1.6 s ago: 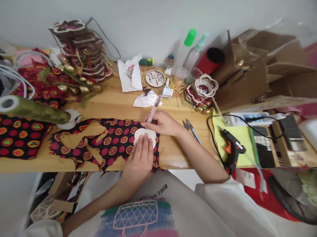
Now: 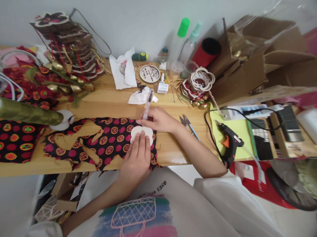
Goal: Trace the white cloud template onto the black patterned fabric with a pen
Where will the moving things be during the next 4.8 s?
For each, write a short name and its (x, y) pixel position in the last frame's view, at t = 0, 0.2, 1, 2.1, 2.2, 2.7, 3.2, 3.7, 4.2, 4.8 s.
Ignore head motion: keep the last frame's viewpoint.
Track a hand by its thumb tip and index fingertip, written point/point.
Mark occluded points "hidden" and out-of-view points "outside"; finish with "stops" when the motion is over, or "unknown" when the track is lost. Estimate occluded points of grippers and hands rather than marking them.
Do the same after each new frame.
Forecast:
white and clear pen: (148, 106) (148, 106) (148, 107) (140, 106) (142, 104) (146, 105) (135, 111) (126, 116) (128, 108) (124, 117)
right hand: (135, 123)/(143, 125) (135, 123)/(143, 125) (135, 123)/(142, 125) (125, 125)/(133, 125) (126, 125)/(134, 125) (130, 123)/(138, 126) (119, 130)/(129, 132) (114, 135)/(126, 134) (115, 128)/(129, 128) (111, 133)/(126, 133)

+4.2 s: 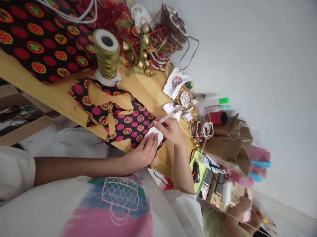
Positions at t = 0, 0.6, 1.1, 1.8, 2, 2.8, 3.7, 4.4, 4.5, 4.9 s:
white and clear pen: (169, 115) (161, 118) (157, 122) (167, 118) (172, 118) (175, 120) (171, 151) (156, 152) (155, 152) (152, 156)
left hand: (153, 151)/(157, 139) (153, 151)/(157, 140) (152, 151)/(157, 141) (153, 151)/(157, 140) (153, 151)/(157, 140) (153, 167)/(157, 140) (153, 133)/(154, 141) (152, 135)/(153, 138) (152, 136)/(152, 138) (153, 138)/(153, 138)
right hand: (153, 122)/(153, 125) (147, 123)/(149, 127) (145, 128)/(147, 132) (152, 123)/(152, 126) (155, 122)/(154, 125) (160, 126)/(159, 130) (170, 142)/(169, 136) (159, 142)/(163, 137) (159, 141)/(163, 136) (159, 143)/(162, 141)

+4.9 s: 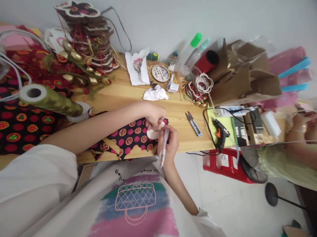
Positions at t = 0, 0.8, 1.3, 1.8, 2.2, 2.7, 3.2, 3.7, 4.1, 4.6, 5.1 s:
white and clear pen: (164, 146) (142, 152) (137, 150) (137, 152) (138, 151) (139, 151) (140, 151) stops
right hand: (162, 132)/(164, 128) (146, 138)/(143, 135) (144, 139)/(140, 132) (142, 137)/(141, 134) (144, 137)/(142, 133) (144, 135)/(143, 133) stops

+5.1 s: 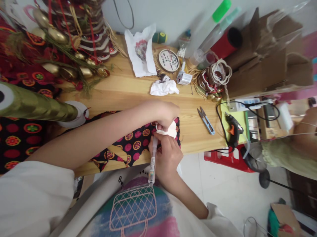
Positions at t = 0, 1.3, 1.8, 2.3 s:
white and clear pen: (153, 159) (155, 165) stops
left hand: (163, 128)/(163, 131) (163, 129)/(163, 130) (162, 128)/(162, 130) (156, 128)/(166, 129)

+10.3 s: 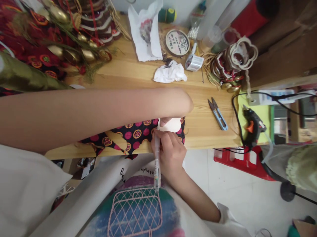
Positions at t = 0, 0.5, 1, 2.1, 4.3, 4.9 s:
white and clear pen: (157, 160) (160, 163) (161, 165) (178, 166) (185, 165) (183, 165)
right hand: (157, 135)/(154, 135) (159, 136)/(156, 136) (159, 137)/(156, 138) (170, 142)/(168, 140) (172, 141)/(173, 138) (171, 140)/(172, 138)

